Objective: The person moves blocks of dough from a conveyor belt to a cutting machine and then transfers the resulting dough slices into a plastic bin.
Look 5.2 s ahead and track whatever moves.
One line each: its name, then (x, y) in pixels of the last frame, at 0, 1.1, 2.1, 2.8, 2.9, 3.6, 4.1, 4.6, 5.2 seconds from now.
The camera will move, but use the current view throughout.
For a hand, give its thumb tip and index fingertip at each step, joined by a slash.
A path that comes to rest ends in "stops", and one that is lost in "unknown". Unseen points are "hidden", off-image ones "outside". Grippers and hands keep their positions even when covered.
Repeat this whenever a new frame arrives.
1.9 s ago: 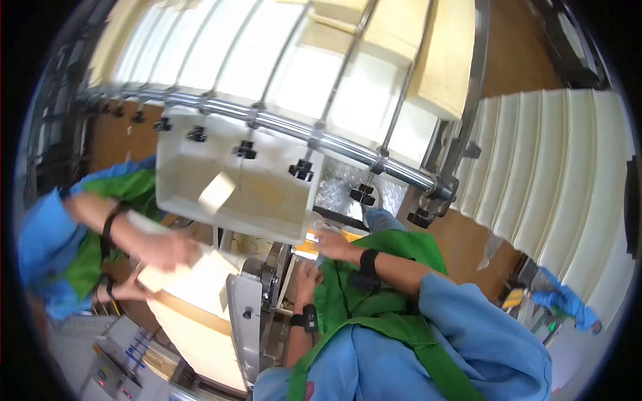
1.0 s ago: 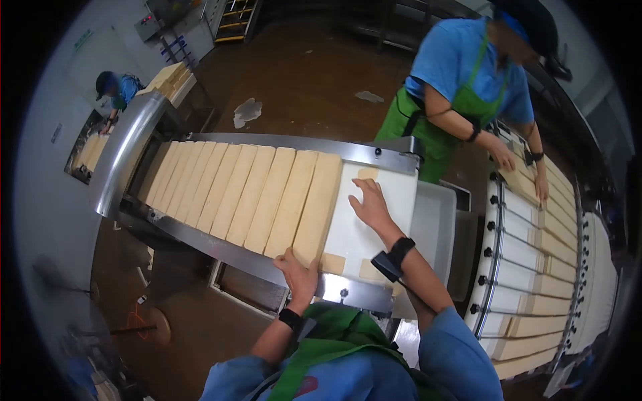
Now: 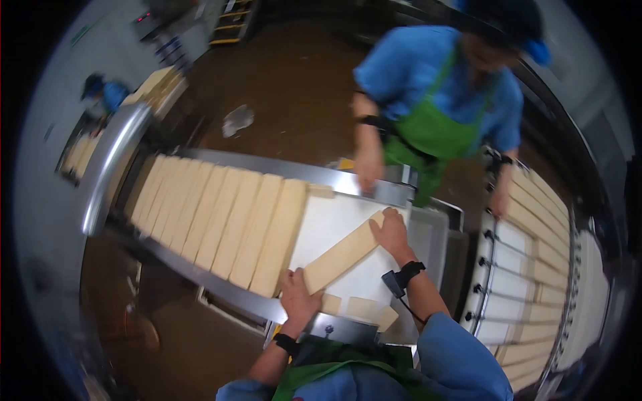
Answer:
long pale dough block: (344, 253) (519, 286) (526, 288) (533, 290) stops
long pale dough block: (257, 229) (257, 229) (257, 229) (257, 229) (257, 229) (302, 240) (349, 255) (371, 261) (499, 306)
left hand: (320, 292)/(300, 270) (500, 296)/(515, 272) (508, 284)/(513, 264) (403, 279)/(403, 261) (331, 283)/(317, 270) (294, 288)/(266, 277) (312, 288)/(293, 261) (357, 289)/(346, 262) (496, 321)/(510, 297)
right hand: (370, 222)/(382, 214) (536, 283)/(540, 284) (531, 284)/(539, 284) (492, 264)/(505, 250) (460, 250)/(467, 235) (297, 199)/(303, 184) (379, 223)/(393, 215) (435, 254)/(443, 255) (523, 305)/(529, 307)

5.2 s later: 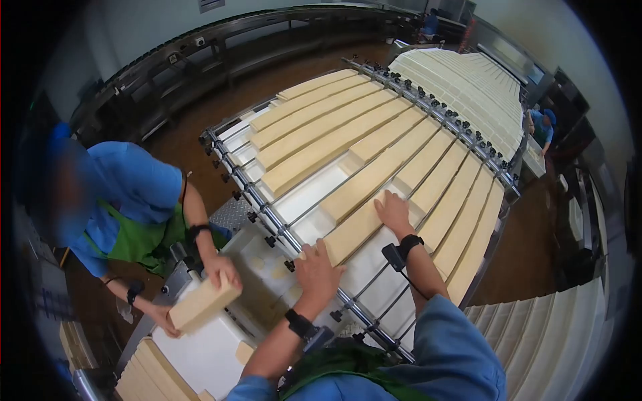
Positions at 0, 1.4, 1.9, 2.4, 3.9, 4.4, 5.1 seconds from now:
long pale dough block: (355, 230) hidden hidden (374, 214) (374, 214) (374, 214) hidden
long pale dough block: (166, 371) (178, 371) (184, 365) (198, 344) (382, 249) (391, 238) hidden
left hand: (339, 269)/(321, 239) (202, 399)/outside (201, 394)/(185, 398) (208, 376)/(184, 369) (369, 290)/(350, 260) (347, 271)/(334, 252) outside
right hand: (377, 200)/(387, 191) (154, 356)/(145, 345) (158, 341)/(155, 329) (186, 322)/(185, 300) (391, 216)/(406, 212) (356, 268)/(365, 241) (187, 353)/(174, 343)

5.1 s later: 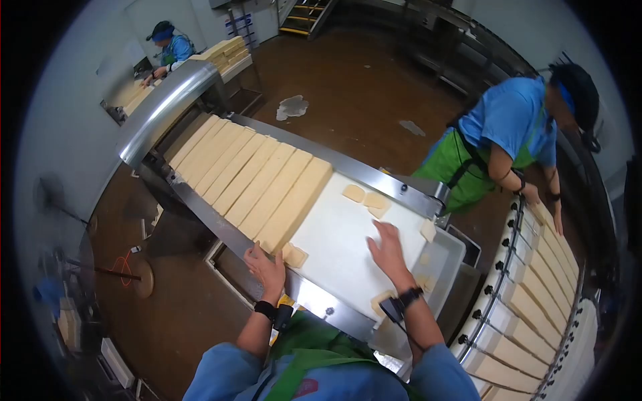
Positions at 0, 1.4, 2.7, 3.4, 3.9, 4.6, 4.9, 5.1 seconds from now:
long pale dough block: (295, 206) (355, 242) (473, 394) outside outside stops
long pale dough block: (261, 184) (261, 184) (261, 184) (261, 184) (261, 184) (293, 201) stops
small dough slice: hidden hidden hidden (461, 382) (438, 330) hidden hidden hidden
left hand: (279, 253)/(258, 240) (320, 256)/(318, 226) (452, 396)/(469, 378) (457, 384)/(473, 371) (430, 333)/(445, 312) (277, 242)/(257, 223) (281, 242)/(258, 223) (282, 241)/(261, 222)
right hand: (369, 240)/(374, 222) (398, 235)/(415, 235) (492, 385)/(489, 392) (457, 386)/(475, 381) (465, 371)/(487, 366) (306, 178)/(314, 162) (306, 170)/(316, 159) (307, 169)/(319, 162)

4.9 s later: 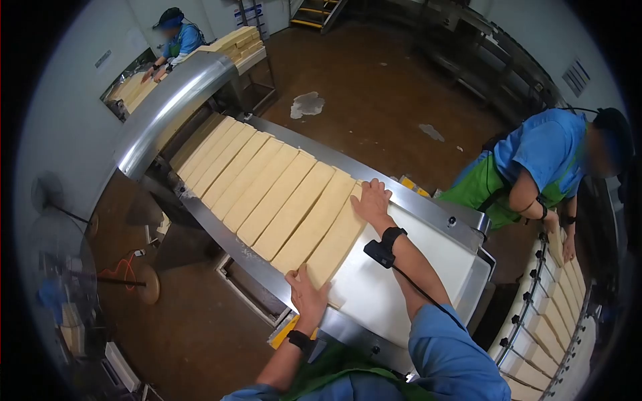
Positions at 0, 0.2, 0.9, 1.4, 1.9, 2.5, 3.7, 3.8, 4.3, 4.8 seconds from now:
long pale dough block: (336, 237) (338, 237) (402, 279) (482, 400) outside outside hidden hidden hidden hidden
long pale dough block: (314, 223) (314, 223) (314, 223) (314, 223) (314, 223) (314, 223) (347, 243) (348, 245) (386, 264) (430, 301)
left hand: (330, 285)/(303, 265) (331, 284)/(307, 264) (364, 295)/(367, 269) (462, 399)/(488, 387) outside outside (338, 293)/(312, 274) (339, 294)/(313, 275) (356, 300)/(342, 274) (376, 308)/(380, 283)
right hand: (353, 199)/(364, 186) (354, 198)/(366, 188) (440, 279)/(455, 279) outside outside outside (365, 211)/(373, 194) (365, 208)/(374, 194) (413, 238)/(428, 231) (453, 290)/(466, 291)

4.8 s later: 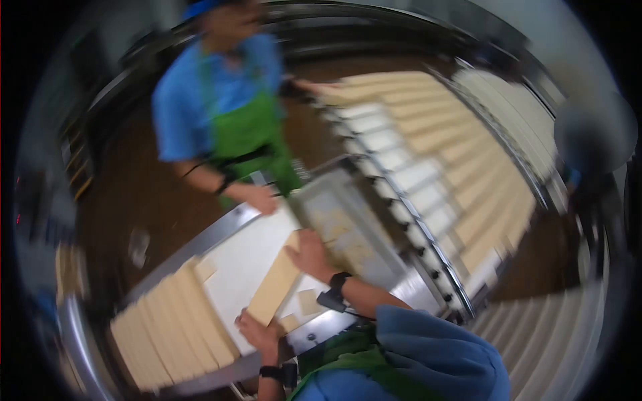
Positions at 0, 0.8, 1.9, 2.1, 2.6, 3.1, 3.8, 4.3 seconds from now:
long pale dough block: (276, 279) (496, 279) (514, 257) (509, 256) (507, 263) hidden hidden hidden
long pale dough block: (206, 314) (206, 314) (206, 314) (206, 314) (206, 314) (222, 305) (252, 289) (281, 271)
small dough slice: hidden hidden (477, 292) (463, 276) (333, 292) hidden hidden hidden
left hand: (270, 319)/(246, 308) (464, 310)/(462, 286) (467, 293)/(472, 268) (450, 282)/(455, 255) (291, 312)/(274, 308) (257, 338)/(229, 345) (264, 328)/(236, 325) (279, 317)/(254, 307)
right hand: (287, 247)/(298, 232) (503, 246)/(500, 250) (472, 293)/(480, 269) (469, 293)/(478, 269) (349, 269)/(337, 250) (203, 276)/(196, 262) (249, 246)/(253, 231) (292, 244)/(299, 222)

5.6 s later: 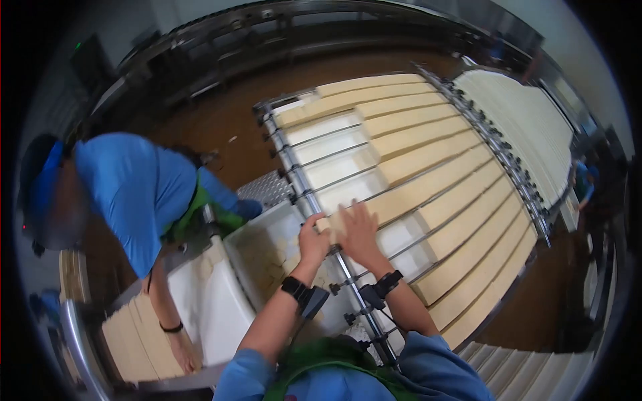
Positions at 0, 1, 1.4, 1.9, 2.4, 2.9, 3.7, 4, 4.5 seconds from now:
long pale dough block: hidden (172, 326) (175, 325) (203, 309) (253, 297) (369, 250) (382, 242) (397, 238) (403, 238)
left hand: (325, 229)/(318, 216) (189, 366)/(171, 368) (187, 361)/(171, 363) (191, 350)/(172, 340) (224, 331)/(204, 318) (345, 280)/(333, 247) (318, 271)/(324, 244) (270, 310)/(267, 291) (247, 347)/(236, 333)
right hand: (337, 233)/(342, 206) (155, 311)/(147, 300) (154, 302)/(150, 289) (203, 283)/(207, 266) (271, 281)/(285, 265) (398, 225)/(413, 216) (345, 268)/(353, 245) (346, 269)/(341, 259) (341, 272)/(343, 260)

